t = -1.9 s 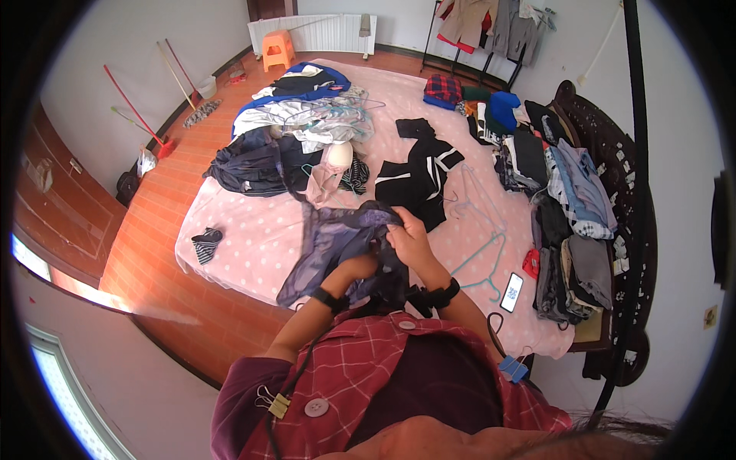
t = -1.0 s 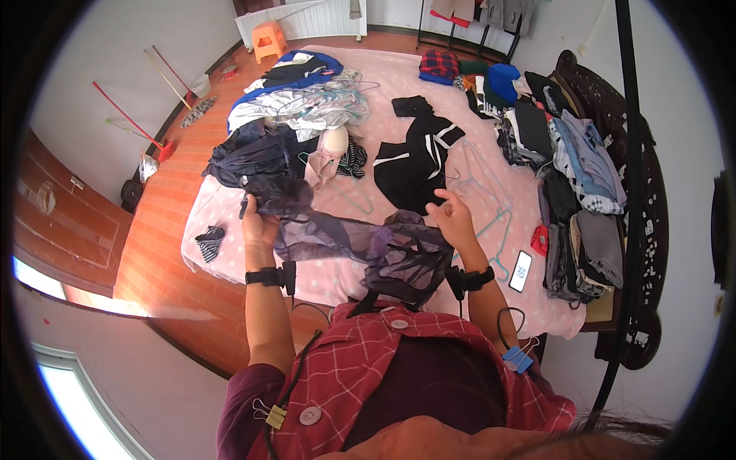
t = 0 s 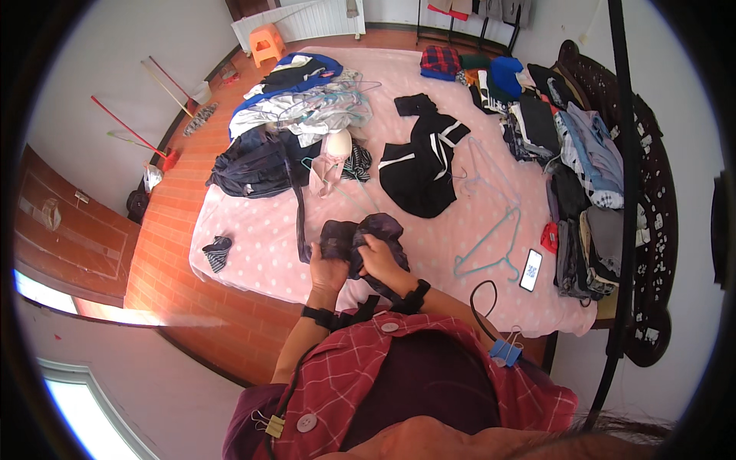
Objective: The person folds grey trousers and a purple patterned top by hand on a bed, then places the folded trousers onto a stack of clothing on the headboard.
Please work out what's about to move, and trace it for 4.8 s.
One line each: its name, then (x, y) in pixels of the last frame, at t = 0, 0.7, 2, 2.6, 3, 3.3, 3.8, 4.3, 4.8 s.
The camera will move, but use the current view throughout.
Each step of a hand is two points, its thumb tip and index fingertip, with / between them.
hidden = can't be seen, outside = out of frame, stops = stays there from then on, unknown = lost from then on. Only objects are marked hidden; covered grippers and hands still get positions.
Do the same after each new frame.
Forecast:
purple patterned top: (360, 239) (337, 242) (346, 232) (402, 222) (464, 244) (584, 288) (531, 219) (459, 221) (407, 207)
left hand: (315, 238)/(336, 228) (322, 247)/(315, 216) (304, 238)/(294, 215) (390, 228)/(394, 174) (459, 181)/(490, 177) (644, 234)/(655, 235) (512, 125)/(523, 129) (452, 194)/(441, 141) (405, 141)/(412, 139)
right hand: (360, 246)/(356, 239) (372, 248)/(371, 195) (374, 208)/(364, 196) (426, 200)/(414, 180) (516, 214)/(516, 185) (657, 256)/(667, 232) (572, 177)/(569, 153) (478, 149)/(464, 134) (449, 184)/(450, 178)

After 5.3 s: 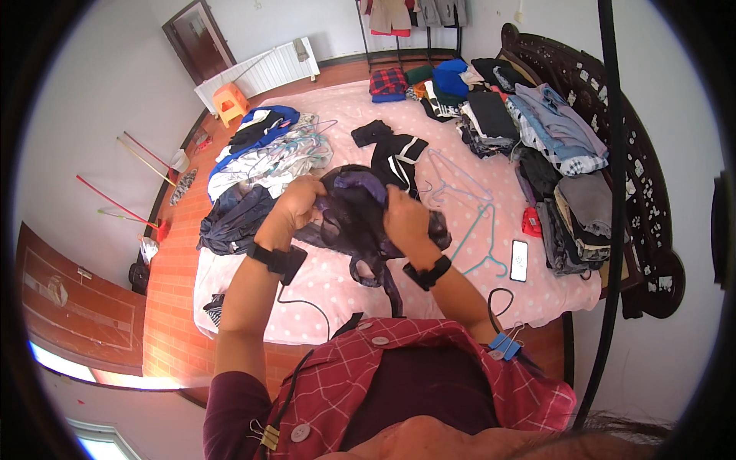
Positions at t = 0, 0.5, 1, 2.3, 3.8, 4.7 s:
purple patterned top: (354, 216) (349, 231) (371, 211) (333, 269) (323, 258) (301, 268)
left hand: (322, 191)/(332, 190) (326, 209)/(336, 200) (356, 221)/(371, 219) (298, 233)/(328, 228) (310, 263)/(300, 222) (278, 260)/(277, 245)
right hand: (389, 208)/(389, 189) (354, 254)/(346, 230) (370, 213)/(362, 203) (349, 251)/(329, 249) (349, 258)/(327, 256) (351, 298)/(353, 295)

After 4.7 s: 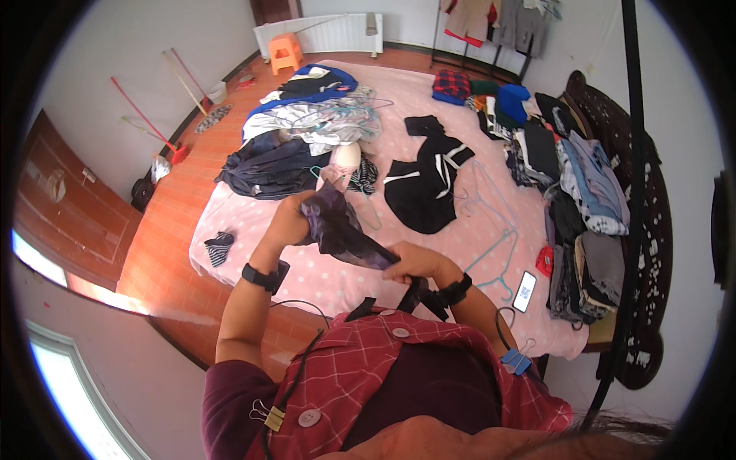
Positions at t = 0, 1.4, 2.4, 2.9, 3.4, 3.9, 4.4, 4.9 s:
purple patterned top: (343, 232) (322, 225) (357, 251) (324, 214) (357, 232) (334, 232) (340, 232) (341, 251)
left hand: (321, 216)/(325, 201) (318, 219)/(315, 215) (349, 249)/(353, 239) (317, 217)/(316, 207) (348, 230)/(346, 227) (328, 226)/(339, 218) (340, 236)/(354, 236) (341, 251)/(354, 253)
right hand: (383, 276)/(385, 274) (360, 241)/(364, 237) (363, 197)/(365, 191) (366, 267)/(375, 264) (369, 224)/(369, 221) (362, 242)/(358, 241) (363, 254)/(365, 241) (366, 274)/(358, 265)

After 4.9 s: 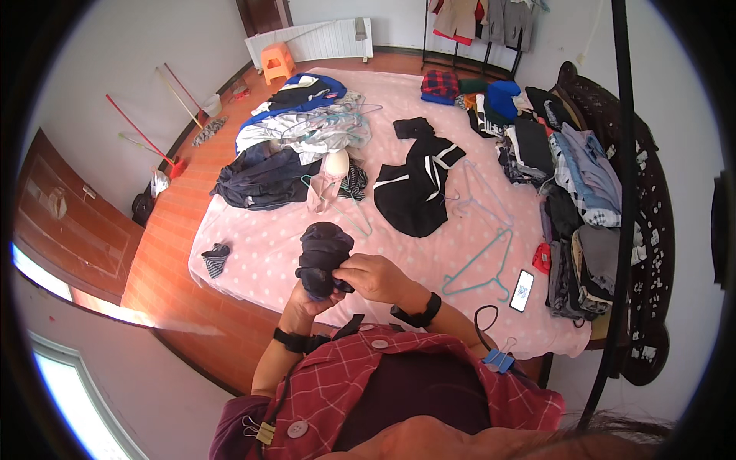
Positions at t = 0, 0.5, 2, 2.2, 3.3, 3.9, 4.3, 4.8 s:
purple patterned top: (323, 259) (302, 262) (274, 275) (284, 282) (218, 297) (173, 308) (191, 296) (209, 266)
pink bra with cream cups: (329, 178) (329, 178) (329, 178) (324, 177) (269, 104) (292, 190) (313, 211) (219, 138)
left hand: (325, 258)/(338, 260) (311, 263)/(325, 262) (279, 305)/(287, 299) (289, 312)/(297, 305) (240, 312)/(235, 309) (197, 321)/(193, 316) (210, 311)/(208, 306) (226, 287)/(224, 281)
right hand: (348, 280)/(339, 272) (327, 275)/(325, 259) (346, 174)/(364, 172) (338, 169)/(352, 164) (321, 35)/(316, 38) (340, 152)/(343, 153) (348, 180)/(351, 181) (278, 106)/(276, 109)

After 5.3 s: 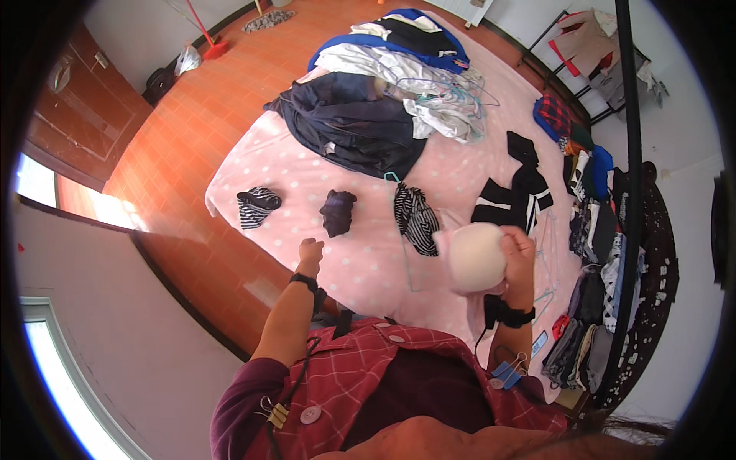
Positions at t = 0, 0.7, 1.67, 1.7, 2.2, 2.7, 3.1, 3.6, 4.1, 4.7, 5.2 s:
purple patterned top: (338, 213) (338, 213) (338, 213) (338, 213) (338, 213) (338, 213) (338, 213) (338, 213) (338, 213) (354, 225) (354, 240)
pink bra with cream cups: (469, 260) (391, 282) (342, 268) (340, 267) (307, 276) (346, 287) (384, 242) (352, 296) (369, 276) stops
left hand: (323, 243)/(318, 240) (373, 267)/(370, 235) (302, 276)/(319, 253) (296, 278)/(316, 255) (293, 263)/(313, 257) (302, 285)/(305, 281) (341, 291)/(328, 269) (332, 291)/(333, 288) (335, 267)/(327, 261) (330, 232)/(329, 234) (346, 231)/(348, 223)
right hand: (505, 237)/(498, 235) (436, 254)/(420, 246) (367, 231)/(366, 224) (362, 231)/(362, 224) (339, 323)/(335, 271) (360, 274)/(348, 258) (404, 235)/(401, 222) (365, 288)/(359, 280) (377, 230)/(391, 216) (353, 225)/(356, 217) (349, 223)/(347, 217)

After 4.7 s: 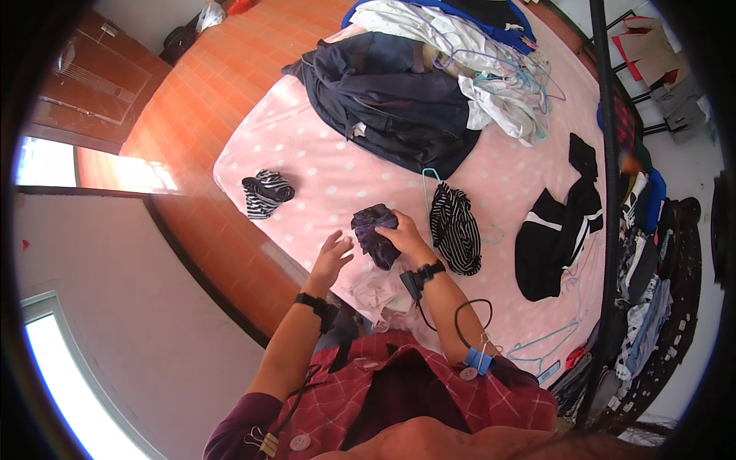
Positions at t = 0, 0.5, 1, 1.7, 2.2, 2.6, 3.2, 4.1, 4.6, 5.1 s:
purple patterned top: (376, 235) (372, 261) (367, 235) (367, 235) (367, 235) (367, 235) (367, 235) (367, 235) (367, 235) hidden
black and white striped underwear: (455, 228) (455, 228) (455, 228) (464, 217) (432, 253) (385, 234) (356, 165) (380, 203) (405, 229) (444, 281)
mint green plastic hanger: (435, 213) (435, 213) (435, 213) (458, 216) (441, 231) (401, 313) (426, 297) (528, 357) stops
left hand: (348, 237)/(347, 234) (365, 245)/(369, 233) (344, 221)/(329, 221) (399, 226)/(383, 186) (433, 253)/(433, 255) (354, 173)/(373, 171) (284, 93)/(304, 88) (298, 128)/(332, 107) (271, 141)/(295, 126) (399, 218)/(397, 203)
right hand: (376, 228)/(381, 216) (371, 234)/(369, 224) (456, 267)/(468, 265) (496, 282)/(511, 256) (473, 305)/(478, 280) (437, 315)/(432, 299) (479, 329)/(482, 318) (427, 259)/(411, 237) (535, 261)/(517, 264) (562, 271)/(550, 266)

